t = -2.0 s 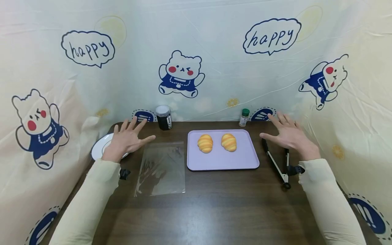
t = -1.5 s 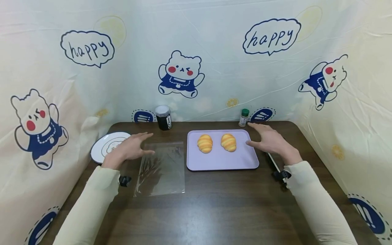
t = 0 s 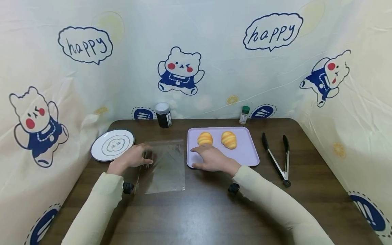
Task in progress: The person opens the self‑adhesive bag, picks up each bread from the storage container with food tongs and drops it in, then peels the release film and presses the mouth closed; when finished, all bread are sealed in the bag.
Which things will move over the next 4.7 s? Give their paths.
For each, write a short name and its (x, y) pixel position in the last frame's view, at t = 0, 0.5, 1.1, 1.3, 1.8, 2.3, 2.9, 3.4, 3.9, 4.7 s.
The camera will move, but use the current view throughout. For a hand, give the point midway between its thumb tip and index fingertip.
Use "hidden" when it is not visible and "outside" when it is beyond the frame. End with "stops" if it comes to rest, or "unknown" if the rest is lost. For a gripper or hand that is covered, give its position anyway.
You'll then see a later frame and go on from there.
clear plastic self-adhesive bag: (162, 165) (162, 165) (163, 165) (163, 165) (162, 165) (156, 165) (154, 162) (158, 161) (162, 162) (168, 164)
left hand: (147, 155) (147, 155) (148, 156) (148, 157) (143, 153) (141, 149) (141, 142) (147, 143) (153, 143) (175, 146)
right hand: (186, 158) (177, 161) (174, 169) (174, 171) (174, 170) (177, 158) (184, 145) (178, 141) (175, 146) (177, 145)

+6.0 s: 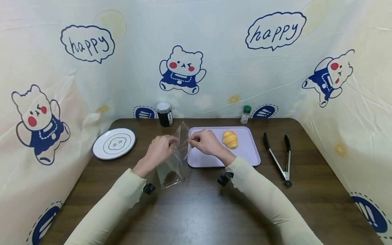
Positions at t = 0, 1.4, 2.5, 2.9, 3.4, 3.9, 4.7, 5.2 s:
clear plastic self-adhesive bag: (173, 160) (170, 146) (167, 152) stops
left hand: (170, 143) (166, 146) (173, 152) (175, 154) (172, 154) (174, 153) (171, 151) (169, 151)
right hand: (182, 142) (183, 150) (186, 153) (187, 149) (188, 149) (188, 149) (203, 142) (234, 137)

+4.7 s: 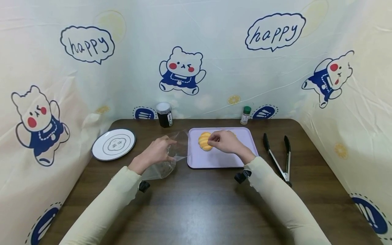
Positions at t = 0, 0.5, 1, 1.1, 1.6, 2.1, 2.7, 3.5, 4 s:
black and steel food tongs: (281, 160) (281, 160) (281, 160) (281, 160) (280, 160) (279, 157) (284, 151) (280, 141) (254, 140)
right hand: (203, 143) (234, 137) (262, 144) (268, 146) (278, 161) (279, 163) (283, 154) (277, 142) (251, 140)

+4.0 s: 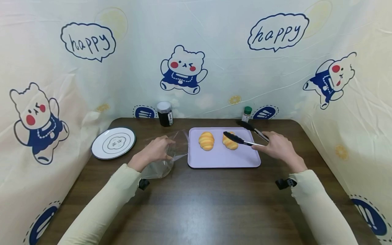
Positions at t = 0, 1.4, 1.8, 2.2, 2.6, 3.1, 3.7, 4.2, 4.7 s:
black and steel food tongs: (258, 140) (231, 144) (231, 142) (227, 139) (220, 138) (213, 148) (213, 152) stops
yellow striped croissant bread: (206, 141) (206, 141) (204, 138) (197, 131) (186, 132) (180, 144) (180, 153) stops
right hand: (252, 140) (225, 145) (226, 143) (223, 139) (214, 141) (209, 149) (208, 153) stops

